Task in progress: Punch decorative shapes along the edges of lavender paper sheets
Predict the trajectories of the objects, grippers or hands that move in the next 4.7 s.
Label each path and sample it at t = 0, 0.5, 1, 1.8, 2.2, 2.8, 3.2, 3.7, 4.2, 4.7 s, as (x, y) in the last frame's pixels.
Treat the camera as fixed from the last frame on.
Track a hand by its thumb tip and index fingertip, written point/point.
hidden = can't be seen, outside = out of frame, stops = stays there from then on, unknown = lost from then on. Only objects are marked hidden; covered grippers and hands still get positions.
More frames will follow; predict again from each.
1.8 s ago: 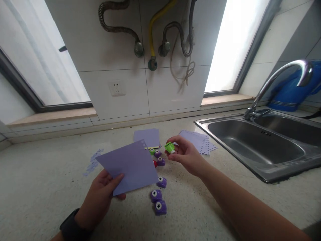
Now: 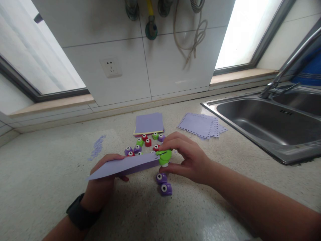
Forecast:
lavender paper sheet: (126, 165) (130, 160) (134, 156) stops
green craft punch: (164, 157) (161, 151) (162, 148) (162, 144) stops
right hand: (160, 173)/(158, 151) (157, 165)/(157, 145) (159, 157)/(160, 143) (161, 147)/(160, 141) stops

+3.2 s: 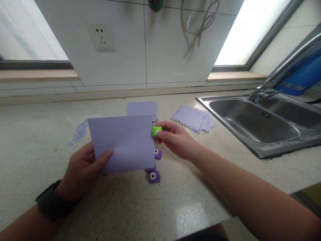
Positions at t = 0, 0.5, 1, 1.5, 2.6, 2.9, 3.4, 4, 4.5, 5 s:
lavender paper sheet: (124, 144) (124, 144) (124, 144) (124, 144) (125, 145) (125, 146) (124, 147) (124, 149) stops
green craft punch: (156, 131) (156, 132) (156, 131) (157, 131) (155, 133) (155, 133) (155, 134) (157, 135) (158, 138) (159, 140)
right hand: (156, 134)/(154, 127) (156, 134)/(154, 128) (156, 134)/(155, 128) (156, 135)/(155, 128) (154, 135)/(153, 130) (153, 136)/(154, 129) (152, 142)/(154, 130) (153, 143)/(153, 133) (153, 146)/(158, 136) (154, 149)/(159, 138)

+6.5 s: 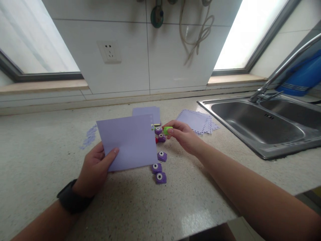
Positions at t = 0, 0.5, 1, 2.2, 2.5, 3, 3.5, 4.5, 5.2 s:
lavender paper sheet: (128, 143) (124, 136) (114, 132) (107, 128) (107, 127) (107, 129) (108, 130) (127, 141) (127, 143)
green craft punch: (168, 131) (165, 142) (163, 147) (163, 146) (163, 146) (166, 156) (162, 167) stops
purple craft punch: hidden (160, 138) (160, 138) (160, 138) (160, 138) (160, 138) (160, 138) (168, 122) (166, 130)
purple craft punch: (162, 156) (162, 156) (162, 156) (162, 156) (162, 156) (162, 156) (154, 163) stops
purple craft punch: (157, 168) (157, 168) (157, 168) (157, 168) (157, 168) (157, 168) (143, 171) stops
purple craft punch: (160, 178) (160, 178) (160, 178) (160, 178) (160, 178) (160, 178) (151, 178) stops
left hand: (120, 147)/(118, 140) (116, 142)/(116, 135) (101, 136)/(100, 132) (103, 138)/(100, 129) (102, 138)/(100, 129) (103, 137)/(100, 130) (103, 137)/(101, 130) (120, 145)/(117, 135) (120, 145)/(117, 141)
right hand: (165, 130)/(164, 129) (162, 146)/(162, 144) (163, 149)/(163, 146) (160, 135)/(155, 134) (165, 141)/(157, 143) (169, 182)/(161, 156) (156, 187)/(146, 162) (166, 127)/(171, 120) (162, 143)/(167, 126)

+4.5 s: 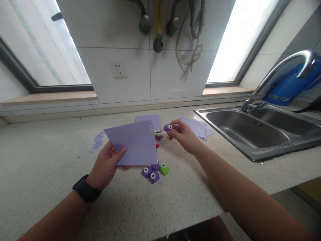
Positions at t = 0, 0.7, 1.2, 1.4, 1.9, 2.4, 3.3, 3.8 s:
lavender paper sheet: (133, 144) (133, 146) (132, 153) (131, 154) (131, 155) (131, 155) (133, 151) (133, 147)
purple craft punch: (168, 128) (167, 134) (168, 142) (168, 145) (166, 147) (165, 147) (160, 142) (159, 142)
left hand: (128, 148)/(124, 140) (127, 148)/(124, 145) (126, 150)/(123, 149) (126, 152)/(123, 150) (128, 152)/(124, 151) (127, 153)/(124, 150) (128, 149)/(124, 148) (126, 148)/(123, 142)
right hand: (167, 132)/(171, 126) (164, 145)/(168, 131) (163, 152)/(168, 138) (163, 155)/(168, 140) (162, 158)/(166, 141) (161, 157)/(163, 143) (158, 151)/(157, 138) (156, 150)/(156, 139)

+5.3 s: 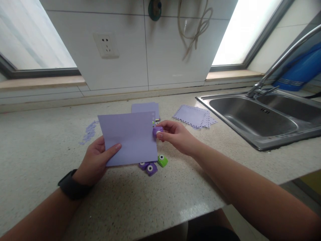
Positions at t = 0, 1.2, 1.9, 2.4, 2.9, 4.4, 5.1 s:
right hand: (155, 135)/(155, 128) (154, 136)/(155, 131) (154, 135)/(155, 130) (156, 134)/(155, 129) (156, 135)/(155, 129) (153, 139)/(157, 134) (153, 142)/(158, 135)

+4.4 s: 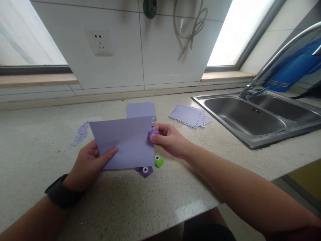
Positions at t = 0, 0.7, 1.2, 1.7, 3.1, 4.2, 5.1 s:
lavender paper sheet: (125, 143) (125, 143) (124, 146) (123, 143) (118, 132) (101, 121) (97, 117)
purple craft punch: (153, 135) (154, 136) (154, 139) (153, 137) (161, 135) (160, 148) (156, 161)
left hand: (118, 147)/(116, 139) (118, 147)/(115, 139) (119, 147)/(115, 140) (118, 148)/(115, 138) (113, 140)/(112, 132) (102, 134)/(97, 128) (101, 135)/(95, 124)
right hand: (148, 140)/(153, 135) (148, 142)/(154, 135) (148, 147)/(156, 137) (148, 147)/(155, 136) (156, 138)/(158, 138) (158, 142)/(157, 146) (148, 144)/(145, 137)

